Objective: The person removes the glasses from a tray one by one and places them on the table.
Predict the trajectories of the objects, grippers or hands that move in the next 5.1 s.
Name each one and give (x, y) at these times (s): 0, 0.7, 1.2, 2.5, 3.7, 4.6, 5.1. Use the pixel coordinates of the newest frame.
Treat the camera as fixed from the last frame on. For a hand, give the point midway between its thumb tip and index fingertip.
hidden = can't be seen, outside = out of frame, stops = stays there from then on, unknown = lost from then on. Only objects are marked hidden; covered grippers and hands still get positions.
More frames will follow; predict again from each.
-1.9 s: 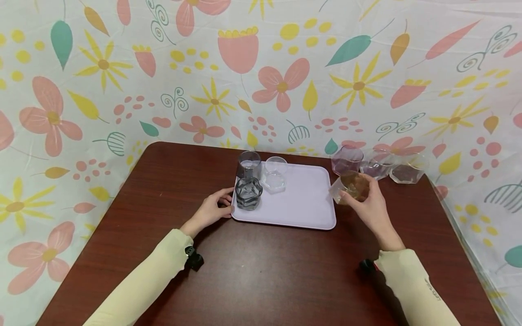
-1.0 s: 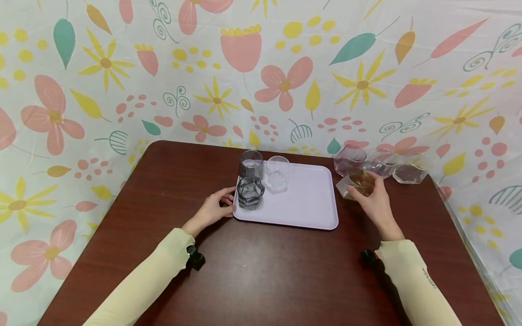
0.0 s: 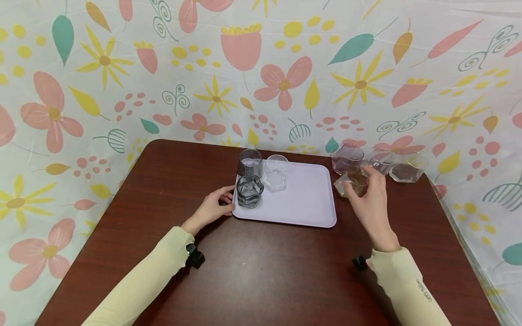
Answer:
clear hexagonal glass: (276, 173) (276, 173) (276, 173) (284, 179) (325, 201) (380, 209) (393, 199)
right hand: (362, 175) (309, 175) (289, 167) (292, 172) (337, 195) (394, 204) (408, 194)

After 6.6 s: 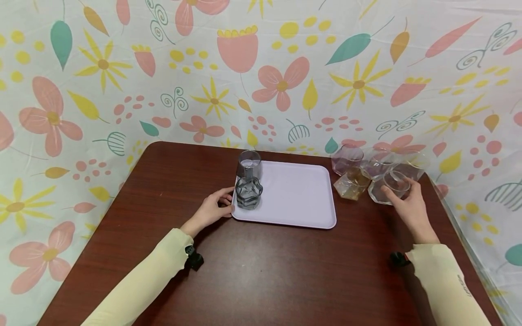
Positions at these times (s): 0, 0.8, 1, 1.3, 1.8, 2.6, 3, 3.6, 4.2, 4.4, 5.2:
right hand: (404, 183) (412, 189) (412, 193) (409, 198) (394, 202) (357, 203) (337, 204) (300, 205) (267, 192) (262, 188) (256, 188)

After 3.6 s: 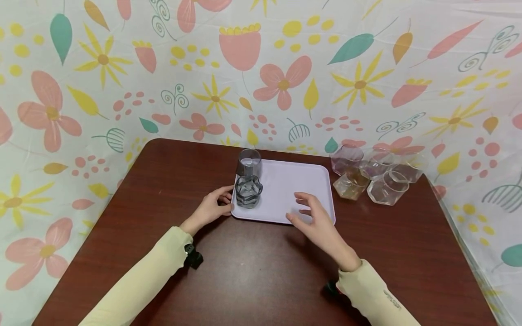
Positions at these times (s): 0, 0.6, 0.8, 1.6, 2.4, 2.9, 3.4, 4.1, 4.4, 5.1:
dark twisted faceted glass: (249, 191) (249, 191) (249, 191) (248, 190) (265, 197) (284, 200) (307, 205) (347, 213) (364, 216) (410, 219)
right hand: (300, 205) (267, 191) (262, 187) (256, 187) (273, 193) (292, 197) (315, 202) (357, 209) (375, 211) (421, 213)

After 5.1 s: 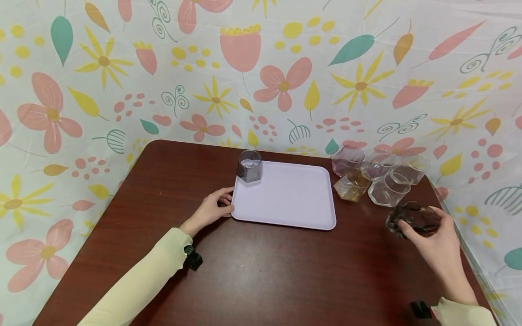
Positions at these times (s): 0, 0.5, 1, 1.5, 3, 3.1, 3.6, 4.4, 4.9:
dark twisted faceted glass: (412, 221) (432, 209) (429, 194) (422, 192) stops
right hand: (423, 215) (444, 205) (442, 191) (427, 190) (442, 200) (440, 199) (373, 185) (293, 167) (266, 165)

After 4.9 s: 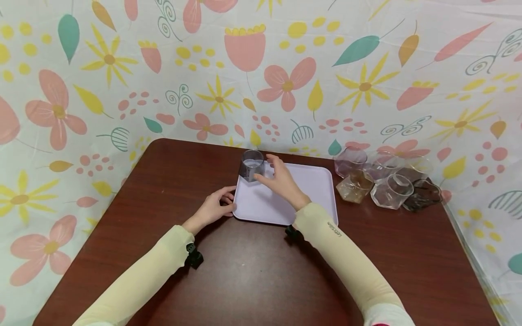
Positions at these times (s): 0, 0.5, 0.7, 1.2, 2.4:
smoky grey hexagonal glass: (252, 166) (252, 165) (252, 165) (259, 171) (316, 194)
right hand: (269, 164) (262, 163) (262, 163) (268, 168) (324, 191)

